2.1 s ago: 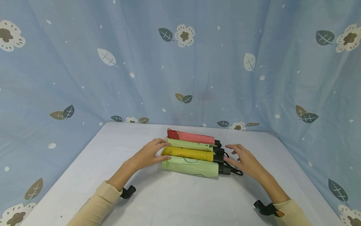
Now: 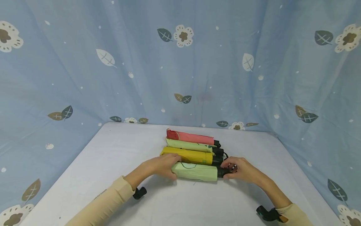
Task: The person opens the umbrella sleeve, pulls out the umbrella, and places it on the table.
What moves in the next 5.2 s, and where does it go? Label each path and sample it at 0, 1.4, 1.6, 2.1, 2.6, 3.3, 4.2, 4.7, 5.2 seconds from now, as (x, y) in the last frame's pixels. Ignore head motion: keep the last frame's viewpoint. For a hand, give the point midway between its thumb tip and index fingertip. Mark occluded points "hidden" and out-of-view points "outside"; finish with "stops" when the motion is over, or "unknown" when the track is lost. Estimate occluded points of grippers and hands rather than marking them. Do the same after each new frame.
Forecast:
light green umbrella sleeve: (189, 171) (184, 162) (184, 163) (184, 162) (182, 162) (181, 161) stops
black umbrella with yellow tip: (222, 172) (216, 162) (216, 163) (216, 163) (216, 162) (217, 163) (219, 163) (221, 164) (225, 164)
left hand: (177, 171) (175, 166) (176, 166) (176, 167) (173, 165) (173, 164) (170, 163) stops
right hand: (222, 174) (215, 164) (215, 165) (215, 163) (223, 162) (228, 161) (237, 161) (242, 162) (248, 161)

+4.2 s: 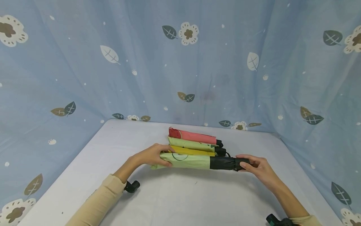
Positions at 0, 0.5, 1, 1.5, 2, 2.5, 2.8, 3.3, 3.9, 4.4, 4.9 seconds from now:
black umbrella with yellow tip: (221, 163) (223, 164) (228, 164) (234, 166) (240, 166) (247, 166) (251, 169) (257, 172) (260, 174) (261, 177) (262, 178)
right hand: (239, 161) (244, 162) (251, 162) (258, 164) (266, 166) (274, 166) (279, 168) (286, 170) (288, 171) (289, 176) (288, 177)

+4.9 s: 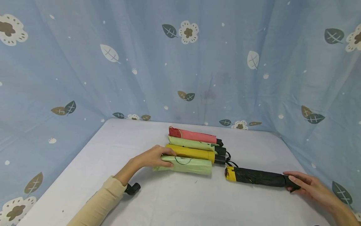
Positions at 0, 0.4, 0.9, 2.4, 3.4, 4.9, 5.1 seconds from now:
black umbrella with red tip: (220, 159) (220, 159) (220, 159) (220, 159) (220, 159) (220, 154) (221, 152)
left hand: (173, 164) (173, 161) (170, 158) (169, 149) (173, 153) (174, 151) (174, 150)
right hand: (288, 176) (287, 176) (288, 177) (259, 159) (234, 155) (229, 156) (228, 154)

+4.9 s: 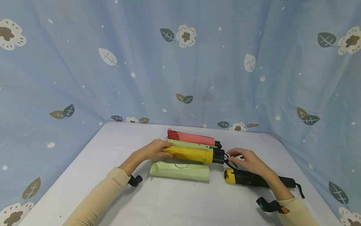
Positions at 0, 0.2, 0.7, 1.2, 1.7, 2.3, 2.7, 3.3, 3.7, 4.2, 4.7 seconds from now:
black umbrella with red tip: (218, 156) (219, 154) (221, 153) (222, 154) (221, 154) (222, 154) (223, 153) (226, 152) (224, 154) (222, 153) (225, 152)
left hand: (173, 153) (173, 152) (175, 151) (174, 153) (175, 156) (180, 154) (178, 154) (177, 152) (178, 155) (184, 156) (179, 156)
right hand: (228, 158) (226, 156) (219, 155) (218, 156) (217, 155) (218, 156) (218, 155) (223, 154) (222, 154) (220, 154) (223, 153)

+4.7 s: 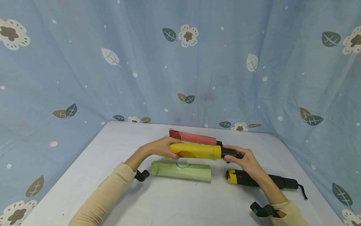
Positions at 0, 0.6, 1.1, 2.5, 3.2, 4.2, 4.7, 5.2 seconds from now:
yellow umbrella sleeve: (193, 151) (195, 149) (198, 148) (195, 148) (193, 150) (186, 149) (182, 148) (182, 150)
black umbrella with red tip: (227, 152) (230, 151) (234, 151) (229, 152) (229, 152) (232, 153) (242, 155) (251, 157)
left hand: (180, 156) (177, 154) (173, 146) (182, 145) (185, 152) (175, 150) (171, 150) (171, 151)
right hand: (224, 153) (228, 153) (233, 152) (238, 153) (237, 154) (249, 155) (263, 158) (275, 160)

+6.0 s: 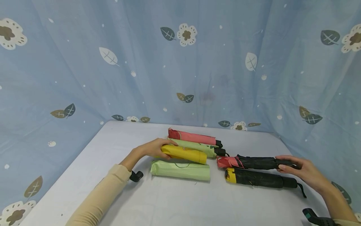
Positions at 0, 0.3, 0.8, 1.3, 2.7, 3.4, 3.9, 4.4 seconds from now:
black umbrella with red tip: (257, 163) (256, 165) (247, 165) stops
left hand: (173, 154) (172, 154) (171, 150) (170, 144) (177, 145) (178, 147) (177, 146) (178, 143)
right hand: (281, 163) (280, 166) (277, 170) (271, 163) (216, 150) (216, 153) (217, 149) (218, 147)

